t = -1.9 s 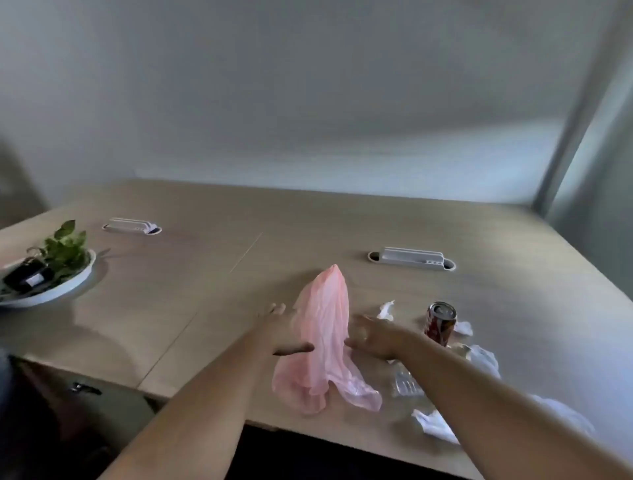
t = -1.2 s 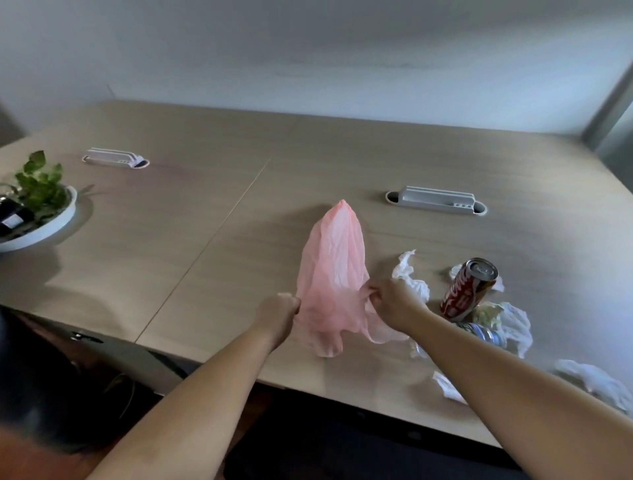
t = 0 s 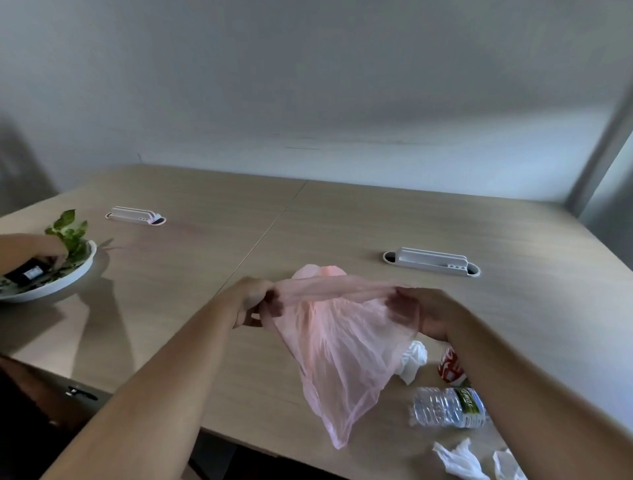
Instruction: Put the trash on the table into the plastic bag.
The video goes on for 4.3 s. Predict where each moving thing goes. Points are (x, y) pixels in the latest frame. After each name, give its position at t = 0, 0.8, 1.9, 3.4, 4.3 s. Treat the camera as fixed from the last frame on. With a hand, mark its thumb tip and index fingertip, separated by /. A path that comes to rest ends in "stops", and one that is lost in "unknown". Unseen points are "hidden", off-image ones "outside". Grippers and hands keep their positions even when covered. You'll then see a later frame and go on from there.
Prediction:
pink plastic bag: (338, 344) (366, 394) (358, 395) (374, 389) (381, 362)
left hand: (272, 297)/(282, 300) (347, 309)/(348, 304) (322, 344)/(310, 286) (339, 338)/(335, 287) (352, 283)/(356, 281)
right hand: (395, 293)/(388, 295) (372, 275)/(369, 286) (394, 327)/(391, 338) (411, 316)/(404, 334) (420, 326)/(418, 315)

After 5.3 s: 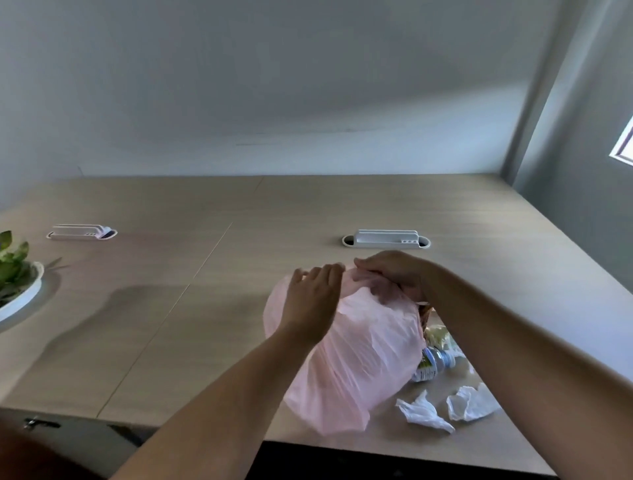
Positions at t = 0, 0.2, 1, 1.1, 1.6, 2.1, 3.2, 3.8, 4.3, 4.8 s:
pink plastic bag: (348, 351) (348, 337) (327, 337) (337, 345) (349, 338) (325, 317) (316, 305) (331, 305) (326, 304) (323, 312)
red Coca-Cola can: (425, 315) (425, 315) (425, 315) (425, 315) (425, 315) (425, 315) (400, 263) (330, 294) stops
clear plastic water bottle: (431, 363) (431, 363) (431, 363) (431, 363) (431, 363) (431, 363) (431, 363) (431, 363) (409, 357) (374, 307)
left hand: (331, 290)/(336, 269) (308, 263)/(320, 257) (259, 301)/(269, 267) (298, 322)/(319, 295) (299, 283)/(318, 284) (254, 264)/(269, 274) (295, 281)/(288, 242) (316, 288)/(307, 245) (312, 282)/(304, 241) (321, 288)/(311, 245)
right hand: (352, 262)/(353, 280) (368, 244)/(367, 248) (366, 276)/(367, 294) (361, 273)/(366, 291) (398, 235)/(395, 251) (397, 264)/(375, 248) (391, 261)/(406, 256) (324, 314)/(334, 301) (437, 380)/(413, 340) (395, 325)/(385, 299)

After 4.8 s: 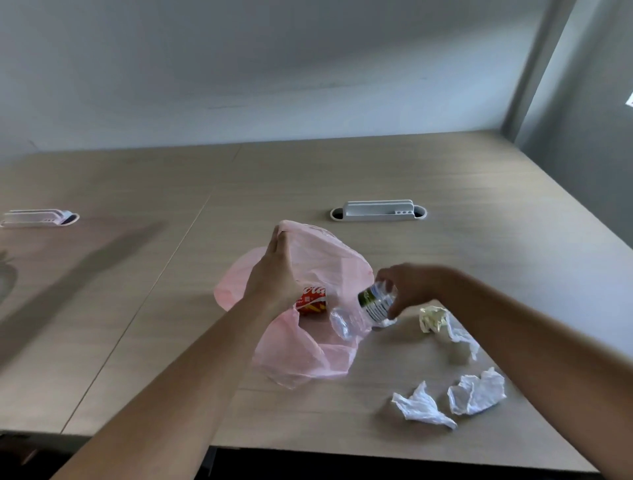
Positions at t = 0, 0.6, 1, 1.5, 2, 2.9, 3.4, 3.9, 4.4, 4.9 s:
pink plastic bag: (307, 307) (306, 308) (299, 301) (308, 307) (301, 313) (292, 309) (299, 312) (328, 306) (347, 309) (341, 312)
clear plastic water bottle: (364, 309) (301, 322) (292, 323) stops
crumpled white tissue: (386, 322) (386, 322) (386, 322) (371, 265) (282, 309) stops
crumpled white tissue: (356, 277) (356, 277) (356, 277) hidden hidden (355, 259) (360, 277) (365, 296) (371, 316) (371, 316)
crumpled gold wrapper: (432, 319) (432, 319) (432, 319) (432, 319) (432, 319) (432, 319) (432, 319) (432, 319) (432, 318) (420, 270)
crumpled white tissue: (462, 335) (462, 335) (462, 335) (462, 335) (462, 335) (462, 335) (462, 335) (462, 335) (483, 324) (422, 321)
left hand: (302, 280)/(288, 229) (291, 288)/(287, 239) (269, 274)/(246, 224) (283, 287)/(274, 237) (265, 290)/(257, 238) (254, 281)/(242, 238) (313, 293)/(310, 244) (381, 292)/(367, 229) (362, 286)/(356, 236) (323, 290)/(319, 242)
right hand: (389, 316)/(377, 285) (318, 326)/(308, 311) (386, 324)/(369, 304) (391, 254)/(387, 260) (345, 271)/(338, 272) (365, 256)/(365, 264) (333, 316)/(317, 311) (458, 325)/(448, 301) (426, 318)/(438, 297) (408, 278)/(415, 275)

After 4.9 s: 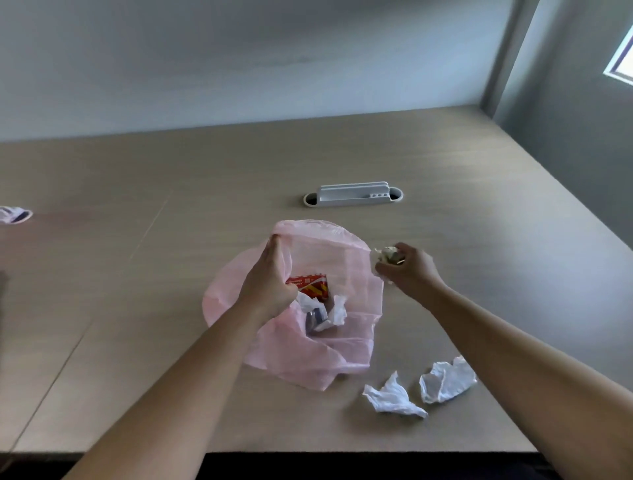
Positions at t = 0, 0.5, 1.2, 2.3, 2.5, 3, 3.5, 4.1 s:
pink plastic bag: (307, 307) (301, 308) (306, 313) (301, 320) (301, 320) (303, 324) (292, 334) (298, 334)
crumpled white tissue: (393, 311) (325, 312) (325, 312) hidden hidden hidden hidden hidden
crumpled white tissue: (515, 357) (515, 357) (515, 357) (515, 357) (504, 357) (410, 320) hidden hidden
crumpled white tissue: (447, 380) (447, 380) (447, 380) (447, 380) (441, 384) (405, 307) hidden hidden
crumpled white tissue: (393, 399) (393, 399) (393, 399) (393, 399) (393, 399) (393, 399) (393, 399) (381, 347)
left hand: (287, 284)/(282, 233) (283, 287)/(273, 234) (302, 297)/(304, 252) (341, 321)/(341, 265) (341, 321)/(345, 261) (317, 316)/(315, 266) (276, 327)/(269, 268) (278, 339)/(270, 283)
right hand: (378, 267)/(385, 263) (371, 263)/(361, 260) (404, 290)/(412, 294) (452, 347)/(500, 317) (431, 379)/(464, 339) (420, 291)/(408, 292) (349, 316)/(343, 315) (387, 347)/(385, 350)

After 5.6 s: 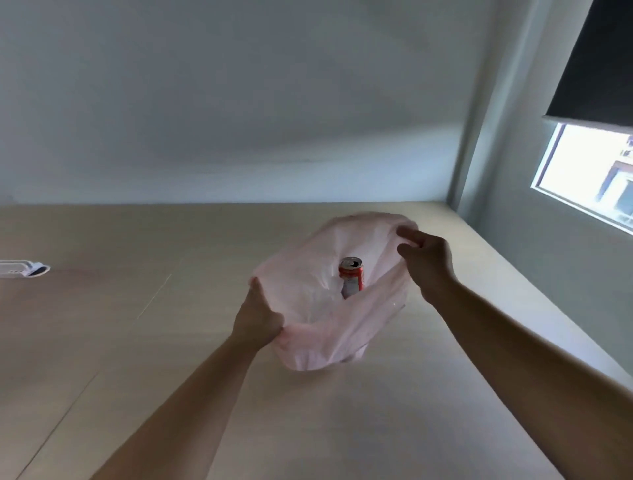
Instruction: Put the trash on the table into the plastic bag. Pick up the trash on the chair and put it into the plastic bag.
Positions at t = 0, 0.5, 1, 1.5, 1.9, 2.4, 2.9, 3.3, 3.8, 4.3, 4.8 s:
pink plastic bag: (331, 294) (376, 318) (385, 353) (373, 357) stops
left hand: (272, 317)/(252, 276) (316, 320)/(307, 267) (333, 362)/(334, 313) (303, 423)/(302, 352) outside outside unknown
right hand: (403, 249)/(398, 227) (461, 292)/(450, 267) (468, 358)/(464, 331) (438, 415)/(440, 387) outside outside unknown

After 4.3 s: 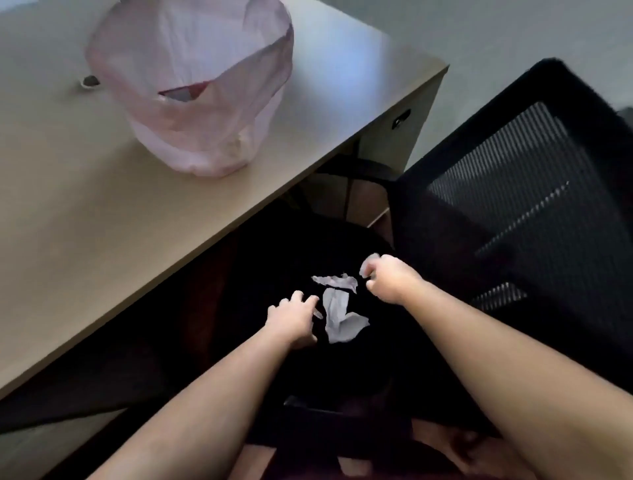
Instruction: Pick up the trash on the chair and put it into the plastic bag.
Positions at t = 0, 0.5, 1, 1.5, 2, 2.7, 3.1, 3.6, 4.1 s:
black mesh office chair: (445, 277) (445, 277) (445, 277) (445, 277) (445, 277) (445, 277) (466, 245) (448, 212) (388, 281)
white tissue pieces: (341, 319) (347, 317) (327, 311) (256, 136) outside hidden hidden hidden hidden
crumpled white tissue pieces: (368, 267) (371, 265) (340, 269) (303, 95) outside hidden hidden hidden hidden
left hand: (314, 337)/(314, 295) (342, 335)/(346, 302) (315, 310)/(319, 314) (236, 149)/(244, 140) (147, 26)/(142, 8) (258, 29)/(270, 13) outside/(571, 214) outside (435, 423)/(421, 388)
right hand: (368, 280)/(363, 273) (341, 273)/(369, 259) (353, 263)/(350, 265) (318, 87)/(320, 89) (216, 16)/(212, 1) outside outside/(619, 103) outside/(590, 194) (512, 283)/(479, 242)

